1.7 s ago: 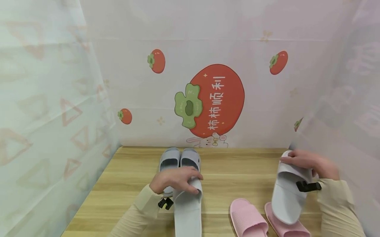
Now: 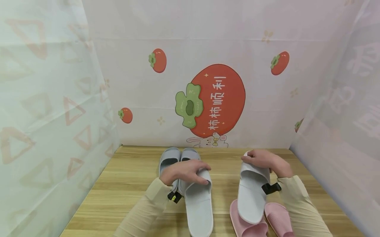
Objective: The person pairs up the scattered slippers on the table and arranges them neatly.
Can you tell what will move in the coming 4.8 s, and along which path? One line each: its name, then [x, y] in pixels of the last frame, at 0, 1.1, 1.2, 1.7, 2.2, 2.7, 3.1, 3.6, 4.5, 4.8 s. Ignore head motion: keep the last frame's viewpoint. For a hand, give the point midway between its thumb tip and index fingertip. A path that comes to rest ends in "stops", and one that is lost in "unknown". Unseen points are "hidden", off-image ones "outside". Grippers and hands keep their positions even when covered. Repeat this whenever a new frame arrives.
white slipper: [199, 202] [207, 200] [207, 199] [206, 195] [206, 190] [203, 188] [203, 185] [204, 183] [211, 176] [213, 174]
white slipper: [253, 188] [238, 185] [237, 185] [233, 185] [232, 184] [229, 184] [229, 186] [229, 184] [235, 175] [237, 173]
left hand: [209, 178] [219, 179] [218, 178] [219, 173] [219, 171] [217, 171] [215, 168] [216, 167] [222, 159] [223, 157]
right hand: [245, 163] [230, 160] [230, 160] [225, 160] [224, 159] [222, 161] [219, 163] [220, 164] [225, 157] [227, 154]

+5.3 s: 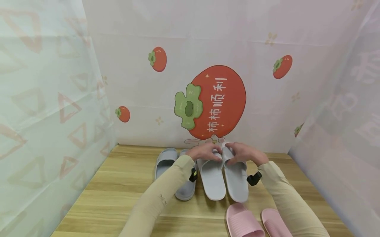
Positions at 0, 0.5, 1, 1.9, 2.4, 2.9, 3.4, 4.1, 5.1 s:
right hand: [227, 156] [226, 156] [226, 156] [225, 160] [225, 160] [225, 161] [225, 159] [234, 164] [245, 173]

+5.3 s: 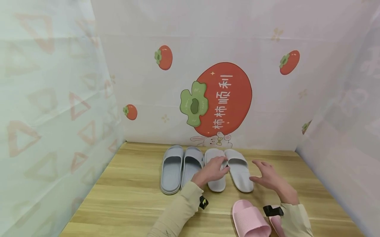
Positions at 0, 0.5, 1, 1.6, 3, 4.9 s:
left hand: [229, 164] [231, 168] [234, 174] [241, 185] [261, 216] [260, 227]
right hand: [252, 171] [257, 174] [258, 176] [266, 183] [269, 195] [275, 218]

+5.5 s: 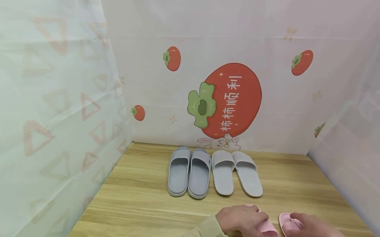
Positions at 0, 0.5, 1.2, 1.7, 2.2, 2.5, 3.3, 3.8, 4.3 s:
pink slipper: [265, 231] [265, 231] [265, 232] [261, 230] [259, 229] [261, 227] [263, 224] [265, 223] [265, 219]
pink slipper: [295, 230] [295, 231] [297, 232] [297, 230] [296, 230] [295, 230] [295, 227] [296, 227] [298, 223]
left hand: [270, 234] [270, 234] [270, 233] [264, 225] [263, 221] [265, 218] [267, 212] [269, 210] [270, 204]
right hand: [288, 226] [292, 232] [293, 230] [291, 224] [289, 226] [286, 219] [282, 211] [281, 211] [282, 204]

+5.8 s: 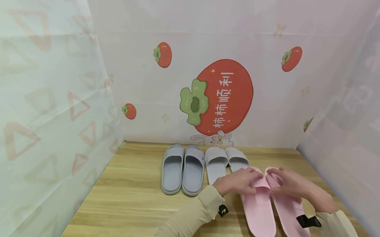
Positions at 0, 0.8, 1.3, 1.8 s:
pink slipper: [258, 202] [259, 195] [260, 189] [260, 185]
pink slipper: [287, 203] [289, 196] [288, 190] [288, 186]
left hand: [260, 185] [262, 177] [264, 173] [265, 169]
right hand: [269, 185] [269, 177] [271, 173] [271, 169]

